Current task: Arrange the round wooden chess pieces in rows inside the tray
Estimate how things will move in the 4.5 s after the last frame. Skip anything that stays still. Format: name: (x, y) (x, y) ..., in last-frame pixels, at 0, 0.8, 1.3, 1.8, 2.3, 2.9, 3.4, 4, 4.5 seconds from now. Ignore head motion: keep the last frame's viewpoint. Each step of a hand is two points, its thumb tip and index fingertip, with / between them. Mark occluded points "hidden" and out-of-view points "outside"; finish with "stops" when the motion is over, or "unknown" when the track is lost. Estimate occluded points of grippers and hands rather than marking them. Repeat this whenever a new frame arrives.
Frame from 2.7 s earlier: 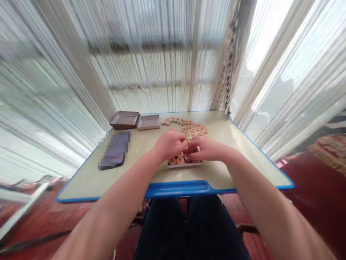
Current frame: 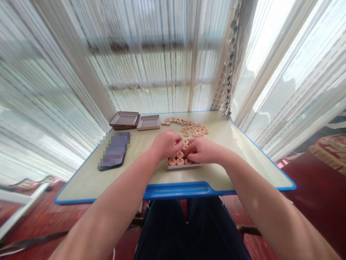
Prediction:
round wooden chess piece: hidden hidden hidden hidden hidden (197, 134) (190, 128) stops
left hand: (181, 142)/(180, 146) (207, 136)/(207, 131) (200, 140)/(198, 137) (201, 142)/(201, 138) (184, 122)/(185, 120) (184, 128)/(186, 128) (192, 134)/(192, 127) stops
right hand: (190, 157)/(185, 159) (217, 149)/(214, 142) (216, 151)/(216, 144) (215, 150)/(212, 147) (202, 136)/(200, 138) (197, 138)/(198, 138) (194, 131)/(193, 127) (194, 132)/(195, 130) (192, 134)/(192, 130)

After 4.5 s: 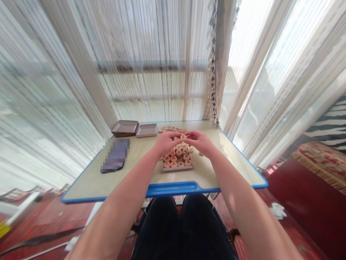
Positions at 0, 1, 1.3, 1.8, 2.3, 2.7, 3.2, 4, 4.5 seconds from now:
round wooden chess piece: (183, 136) (184, 143) (181, 158) (180, 162) stops
left hand: (183, 140)/(183, 135) (179, 138)/(178, 136) (182, 141)/(179, 142) (181, 141)/(179, 142) (180, 140)/(178, 143) (168, 131)/(168, 127) (167, 138)/(170, 137) (173, 139)/(176, 143) (170, 133)/(172, 140)
right hand: (183, 140)/(184, 136) (182, 145)/(184, 141) (180, 160)/(181, 156) (182, 166)/(180, 160) (181, 166)/(180, 161) (185, 143)/(182, 143) (188, 139)/(185, 138) (190, 132)/(184, 129) (184, 137)/(184, 138)

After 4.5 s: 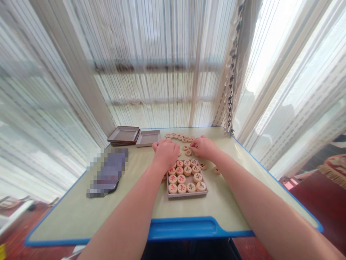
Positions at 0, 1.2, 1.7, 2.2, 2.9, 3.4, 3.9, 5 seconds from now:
round wooden chess piece: (192, 147) (186, 149) (193, 169) (190, 176) (189, 177) stops
left hand: (176, 145)/(178, 152) (184, 152)/(186, 148) (181, 158)/(184, 157) (172, 166)/(179, 165) (175, 171)/(184, 177) (181, 175)/(188, 180) (184, 181)/(188, 186) (166, 154)/(173, 151)
right hand: (193, 148)/(191, 149) (187, 152)/(187, 149) (191, 179)/(192, 173) (191, 180)/(190, 180) (192, 181)/(188, 181) (196, 180)/(188, 183) (199, 183)/(192, 187) (205, 147)/(203, 144)

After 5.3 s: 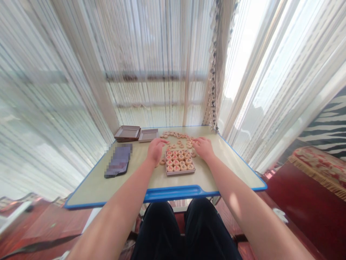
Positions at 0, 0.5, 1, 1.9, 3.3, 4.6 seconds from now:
round wooden chess piece: (194, 154) (194, 154) (192, 153) (184, 144) (183, 147) (183, 160)
left hand: (162, 144)/(167, 143) (168, 145)/(172, 145) (167, 147)/(171, 147) (180, 153)/(180, 148) (181, 151)/(181, 146) (177, 158)/(182, 162)
right hand: (195, 142)/(193, 141) (190, 146)/(188, 148) (189, 149)/(189, 148) (186, 146)/(186, 143) (183, 150)/(184, 147) (186, 162)/(184, 161)

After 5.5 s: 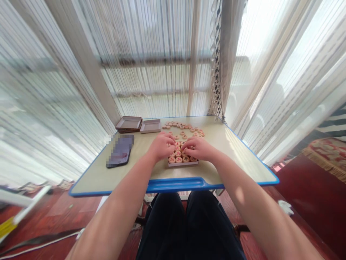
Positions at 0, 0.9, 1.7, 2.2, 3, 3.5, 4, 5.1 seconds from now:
left hand: (172, 146)/(175, 150) (165, 141)/(172, 145) (167, 143)/(173, 146) (167, 142)/(173, 147) (168, 144)/(173, 148) (172, 149)/(178, 154) stops
right hand: (185, 151)/(181, 152) (183, 152)/(179, 154) (181, 151)/(178, 151) (180, 151)/(180, 151) (180, 158)/(179, 157) (181, 154)/(179, 154) stops

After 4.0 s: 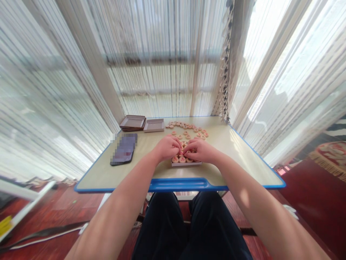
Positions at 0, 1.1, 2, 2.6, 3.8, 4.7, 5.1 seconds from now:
left hand: (176, 149)/(182, 154) (175, 149)/(180, 154) (174, 145)/(178, 136) (171, 151)/(176, 138) (170, 143)/(176, 147) stops
right hand: (186, 154)/(183, 155) (187, 154)/(185, 156) (192, 148)/(189, 136) (195, 162)/(189, 136) (197, 144)/(193, 143) (198, 144)/(194, 144) (200, 142)/(195, 142)

